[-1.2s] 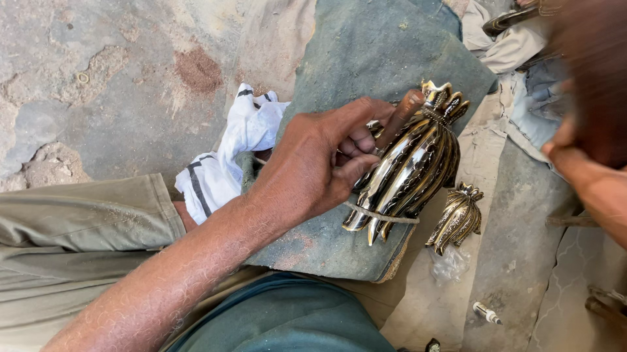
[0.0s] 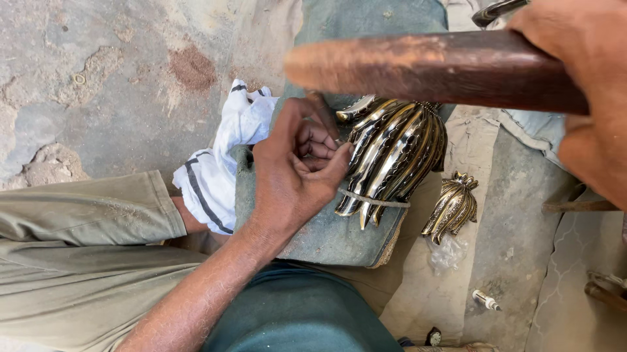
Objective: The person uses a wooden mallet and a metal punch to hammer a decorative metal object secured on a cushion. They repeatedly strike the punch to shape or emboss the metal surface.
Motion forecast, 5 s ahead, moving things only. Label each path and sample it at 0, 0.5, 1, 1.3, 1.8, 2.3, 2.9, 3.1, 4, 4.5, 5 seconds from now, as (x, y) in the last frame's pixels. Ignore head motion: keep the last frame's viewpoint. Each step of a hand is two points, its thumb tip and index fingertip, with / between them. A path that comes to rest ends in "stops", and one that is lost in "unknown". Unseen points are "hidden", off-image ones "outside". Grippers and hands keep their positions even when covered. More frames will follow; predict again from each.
wooden mallet stick: (451, 70) (438, 81) (483, 120) (506, 139) (478, 187) (525, 201) (612, 122) (601, 77) (601, 54) (604, 5) (378, 67)
rusty metal punch: (326, 119) (342, 135) (388, 131) (412, 141) (433, 168) (404, 121) (389, 113) (388, 117) (364, 114) (336, 116) (327, 137)
left hand: (346, 146)/(325, 117) (353, 155)/(338, 129) (365, 153)/(389, 117) (382, 156)/(412, 127) (418, 168)/(435, 156) (373, 147)/(411, 110) (364, 151)/(384, 106) (366, 154)/(388, 107) (356, 157)/(360, 113) (353, 148)/(331, 111) (348, 151)/(321, 122)
right hand: (552, 114)/(506, 60) (525, 166)/(523, 115) (542, 166)/(533, 155) (512, 189)/(525, 180) (462, 218)/(479, 213) (450, 228)/(467, 217) (547, 157)/(566, 138) (537, 148)/(553, 115) (536, 115)/(537, 79) (531, 99)/(510, 45) (548, 147)/(508, 80)

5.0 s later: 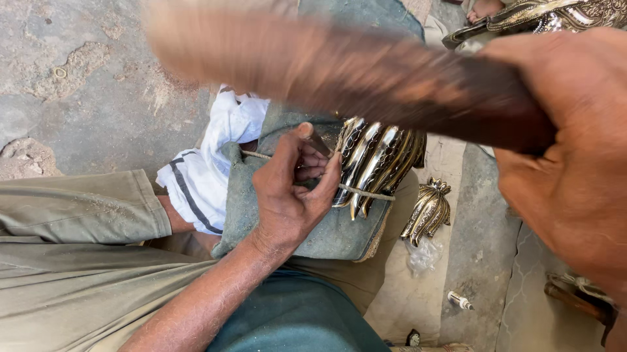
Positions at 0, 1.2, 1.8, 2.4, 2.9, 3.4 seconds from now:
wooden mallet stick: (372, 78) (462, 218) (562, 254) (564, 273) (584, 267) (536, 161)
rusty metal punch: (317, 144) (378, 86) (442, 143) (435, 176) (432, 156) (410, 121)
left hand: (338, 158)/(312, 129) (368, 125)/(384, 91) (415, 144)/(450, 133) (430, 163)/(423, 163) (426, 145)/(424, 141) (384, 135)/(420, 107)
right hand: (523, 156)/(491, 96) (419, 247)/(432, 228) (464, 264)/(491, 244) (473, 264)/(489, 267) (507, 256)/(523, 257) (536, 211)/(590, 176)

